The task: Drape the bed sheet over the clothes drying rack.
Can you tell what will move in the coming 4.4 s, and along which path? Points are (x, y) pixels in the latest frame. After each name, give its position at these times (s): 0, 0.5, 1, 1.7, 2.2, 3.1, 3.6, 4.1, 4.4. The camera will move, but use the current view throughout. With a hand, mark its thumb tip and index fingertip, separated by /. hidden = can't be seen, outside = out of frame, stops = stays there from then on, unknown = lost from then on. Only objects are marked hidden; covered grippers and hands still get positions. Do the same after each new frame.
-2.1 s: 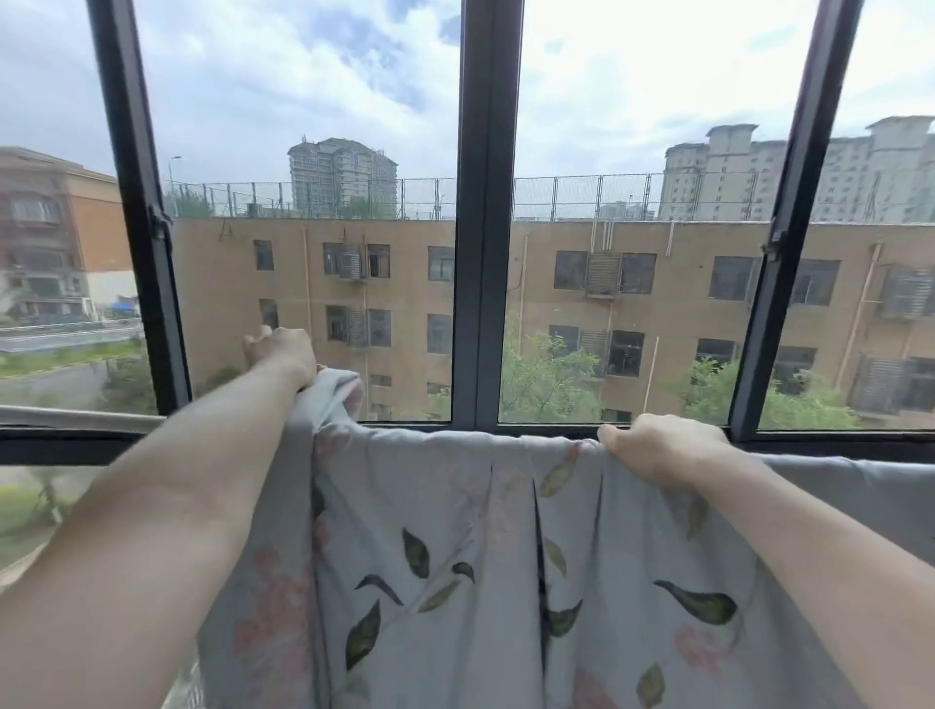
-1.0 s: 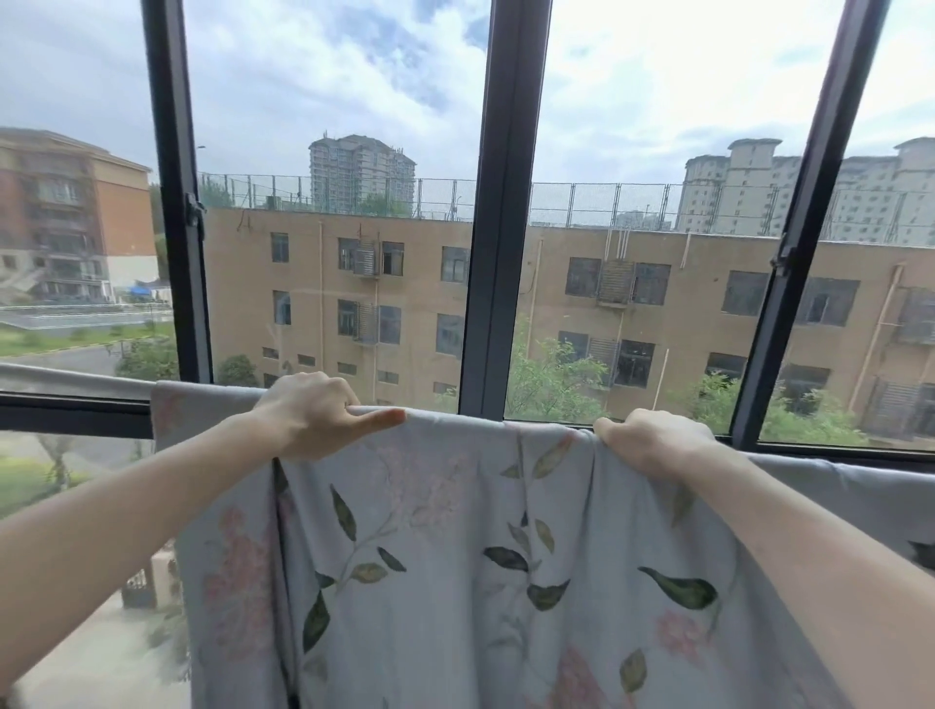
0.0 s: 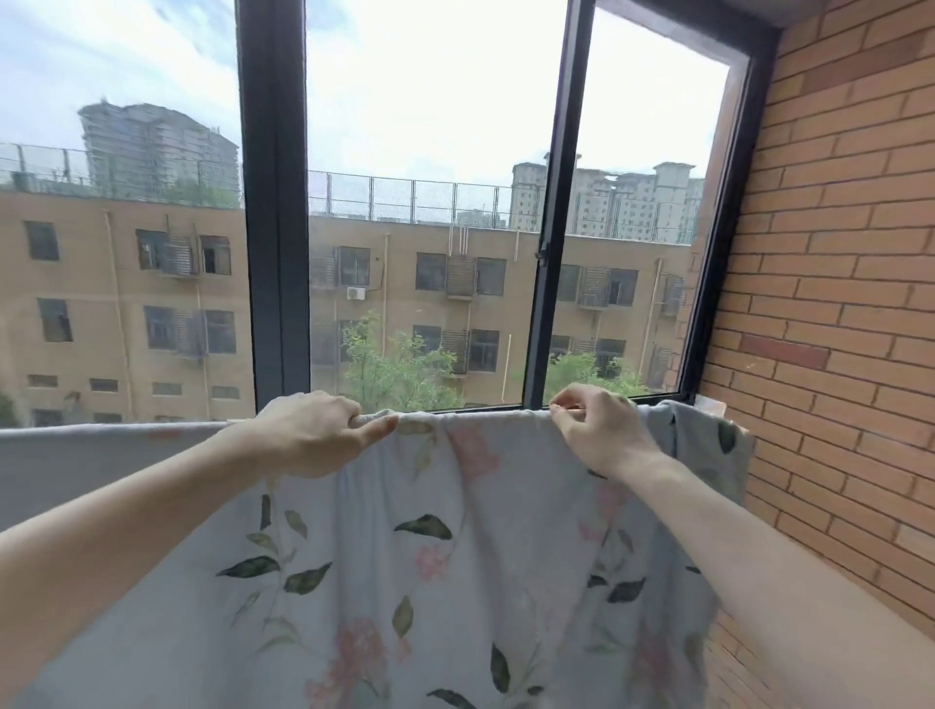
pale blue floral bed sheet: (380, 563) (480, 559) (521, 545) (525, 535) (515, 531) (548, 537) (538, 541) (525, 546) (531, 552)
left hand: (398, 413)/(349, 438) (593, 428)/(553, 425) (593, 409)/(542, 435) (562, 399)/(554, 425) (533, 424)/(523, 444) (539, 415)/(526, 427) (536, 414)/(521, 428) (527, 387)/(513, 410) (549, 393)/(525, 417)
right hand: (554, 407)/(551, 411) (651, 419)/(647, 401) (681, 442)/(713, 422) (665, 319)/(649, 312) (629, 414)/(621, 414) (712, 387)/(701, 384) (660, 389)/(659, 391) (627, 392)/(622, 426) (635, 394)/(636, 425)

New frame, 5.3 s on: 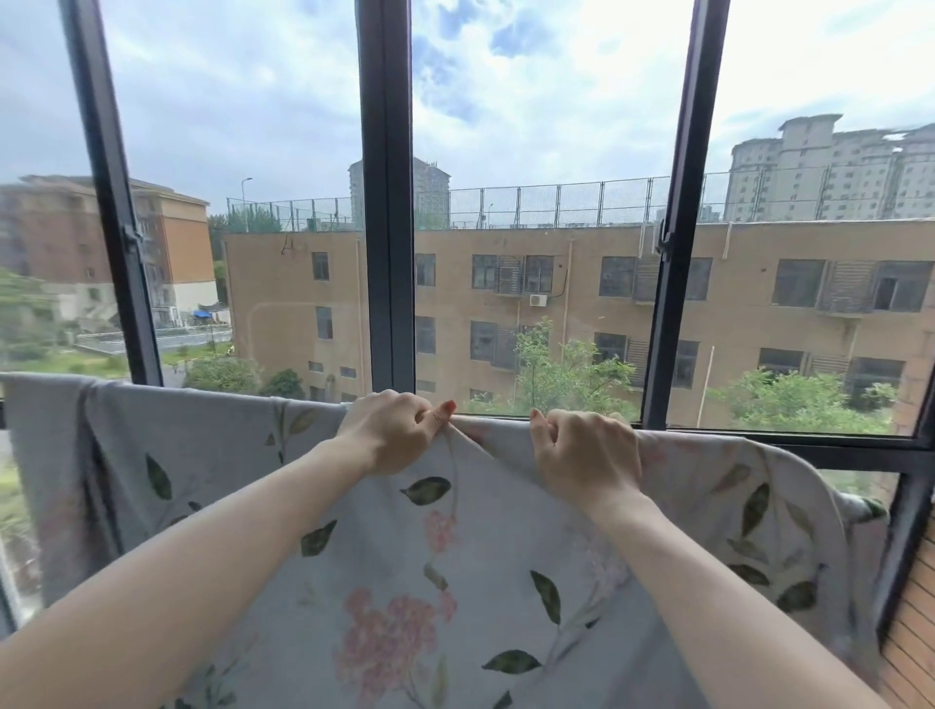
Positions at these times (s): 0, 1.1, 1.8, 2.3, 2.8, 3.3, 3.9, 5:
pale blue floral bed sheet: (453, 563) (330, 531) (282, 533) (242, 532) (254, 517) (254, 528) (218, 529) (120, 518)
left hand: (450, 397)/(407, 433) (350, 396)/(350, 414) (241, 383)/(215, 415) (224, 385)/(199, 415) (193, 376)/(151, 405) (209, 380)/(188, 402) (199, 382)/(176, 412) (56, 386)/(58, 393)
right hand: (538, 408)/(556, 451) (432, 402)/(428, 442) (438, 398)/(426, 438) (277, 389)/(290, 432) (301, 390)/(329, 405) (303, 388)/(325, 414) (215, 396)/(239, 417) (218, 382)/(223, 423)

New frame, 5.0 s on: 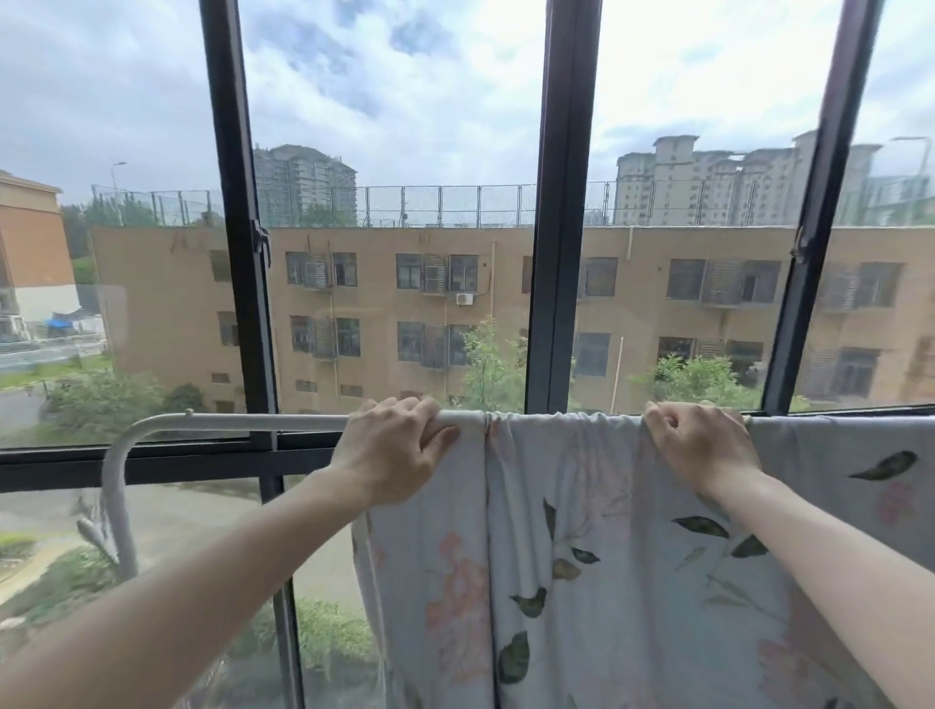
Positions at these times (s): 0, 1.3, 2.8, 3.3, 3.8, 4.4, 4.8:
pale blue floral bed sheet: (657, 570) (548, 517) (508, 586) (473, 564) (456, 573) (443, 586) (449, 589)
left hand: (454, 424)/(431, 433) (242, 327)/(242, 327) (195, 407)/(187, 404) (87, 286)/(84, 291) (192, 392)/(191, 400) (133, 442)/(118, 437) (115, 423)/(118, 434)
right hand: (654, 403)/(667, 447) (549, 387)/(567, 405) (400, 417)/(426, 446) (394, 412)/(434, 450) (401, 409)/(448, 446) (408, 406)/(445, 442) (420, 410)/(438, 438)

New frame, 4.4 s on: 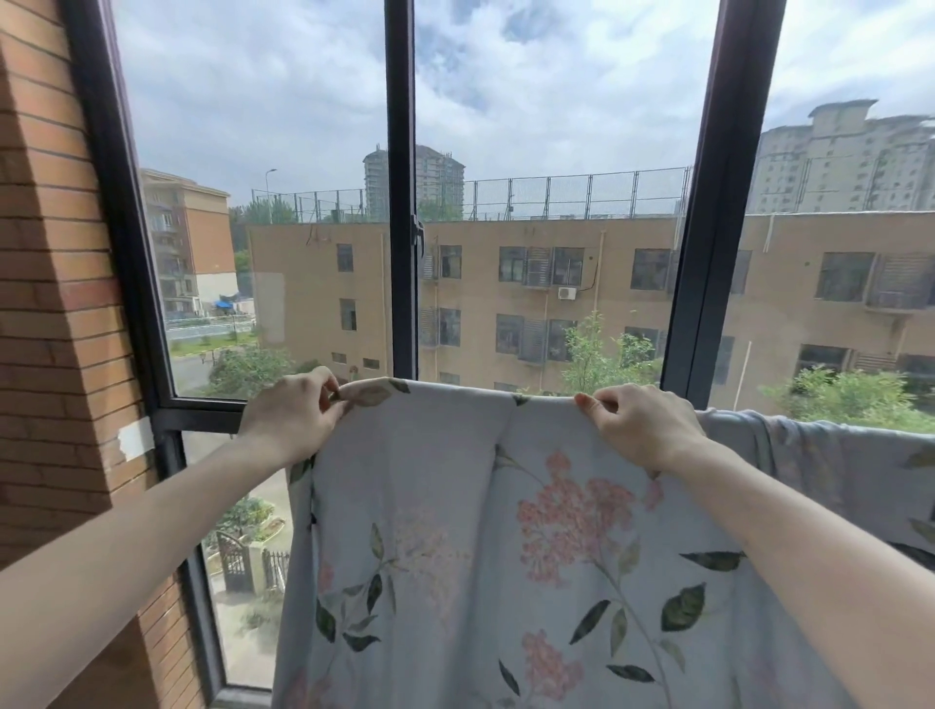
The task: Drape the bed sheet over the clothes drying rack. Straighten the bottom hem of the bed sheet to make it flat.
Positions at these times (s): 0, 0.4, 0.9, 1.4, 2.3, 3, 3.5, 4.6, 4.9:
pale blue floral bed sheet: (614, 563) (620, 564) (621, 545) (642, 554) (609, 552) (643, 598) (653, 644) (662, 705) outside
left hand: (348, 398)/(337, 393) (336, 381)/(337, 391) (376, 259)/(374, 265) (407, 363)/(405, 362) (359, 400)/(347, 405) (341, 423)/(324, 427) (323, 464)/(299, 473) (220, 568)/(228, 486) (11, 696)/(64, 643)
right hand: (582, 388)/(615, 427) (591, 394)/(605, 422) (611, 377)/(623, 413) (622, 388)/(638, 407) (602, 376)/(629, 421) (672, 417)/(749, 468) (705, 446)/(789, 510) outside/(386, 688) outside

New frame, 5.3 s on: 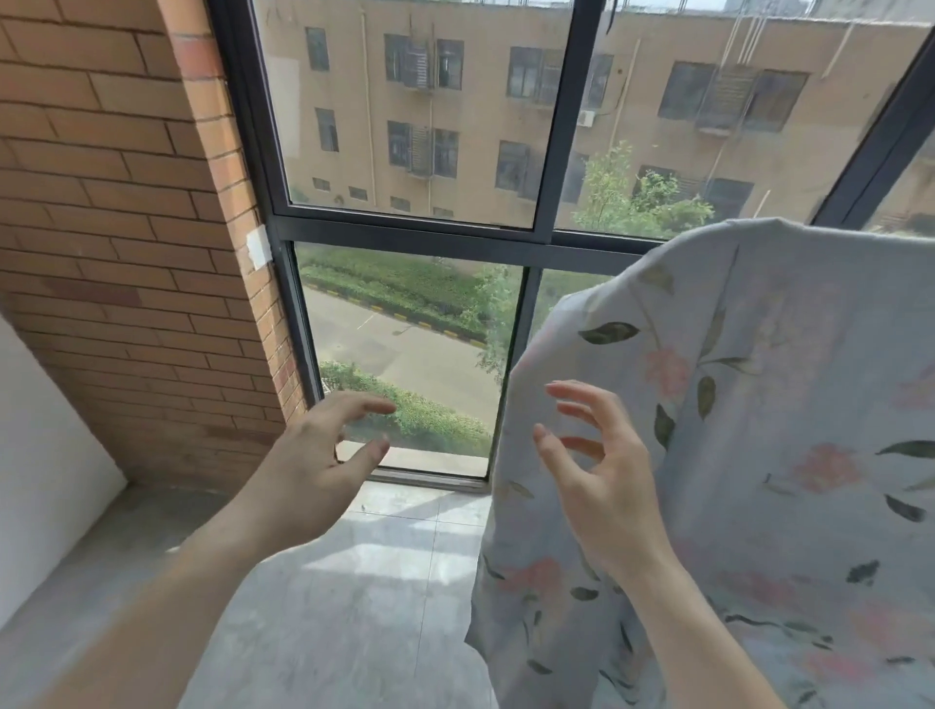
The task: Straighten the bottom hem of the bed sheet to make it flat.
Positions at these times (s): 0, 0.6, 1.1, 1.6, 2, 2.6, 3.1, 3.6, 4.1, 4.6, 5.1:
pale blue floral bed sheet: (738, 475) (738, 475) (738, 475) (718, 484) (761, 505) (769, 518) (738, 462) (716, 417) (716, 417) (776, 424) (789, 494)
left hand: (386, 438)/(399, 409) (450, 323)/(464, 302) (501, 308)/(517, 297) (486, 305)/(501, 298) (509, 318)/(525, 313) (564, 387)/(579, 387) (563, 364)/(573, 365) (578, 386)/(591, 390) (586, 444)/(598, 455) (607, 465)/(613, 477) (603, 477)/(606, 488)
right hand: (539, 430)/(548, 392) (556, 290)/(565, 265) (634, 257)/(674, 233) (655, 264)/(680, 255) (702, 301)/(726, 294) (708, 337)/(749, 308) (681, 353)/(709, 363) (530, 388)/(540, 379) (564, 539)/(553, 556) (569, 550)/(561, 545) (543, 586)/(536, 573)

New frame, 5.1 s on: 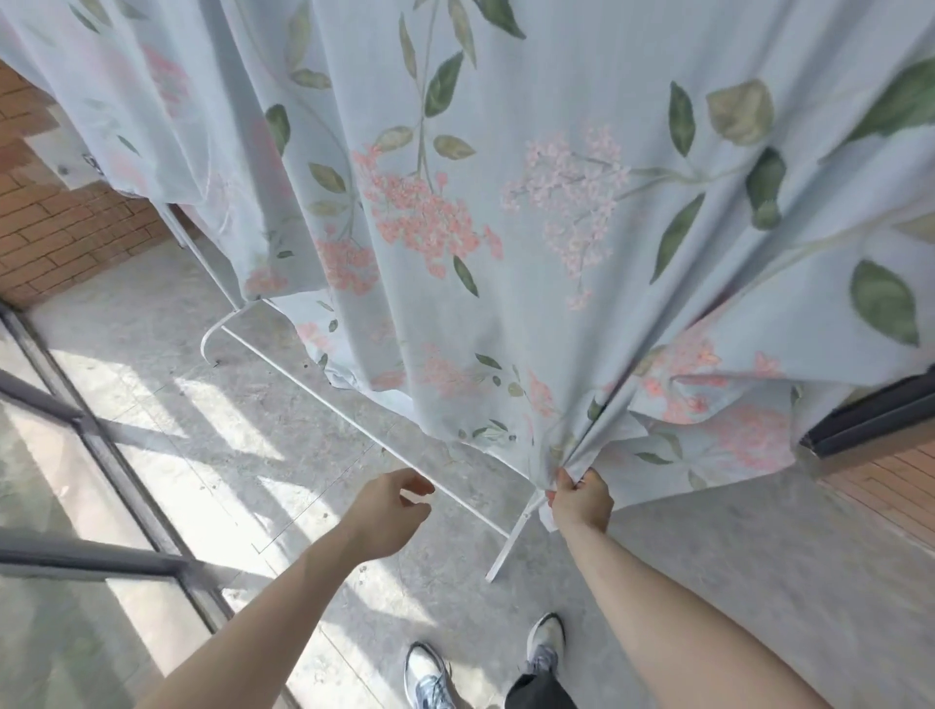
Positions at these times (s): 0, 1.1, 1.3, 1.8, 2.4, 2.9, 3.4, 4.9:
pale blue floral bed sheet: (489, 219) (443, 186) (443, 186) (443, 186) (443, 186) (443, 186) (258, 68) (198, 65)
left hand: (421, 500)/(430, 487) (195, 360)/(195, 339) (114, 312)/(114, 289) (19, 222)/(20, 208) (43, 184)/(43, 180) (93, 153)/(68, 139) (117, 168)/(125, 184) (71, 171)/(62, 182)
right hand: (559, 471)/(560, 484) (284, 347)/(293, 313) (195, 291)/(205, 259) (89, 205)/(105, 183) (82, 154)/(100, 143) (120, 158)/(145, 157) (123, 179)/(151, 185) (147, 210)/(153, 219)

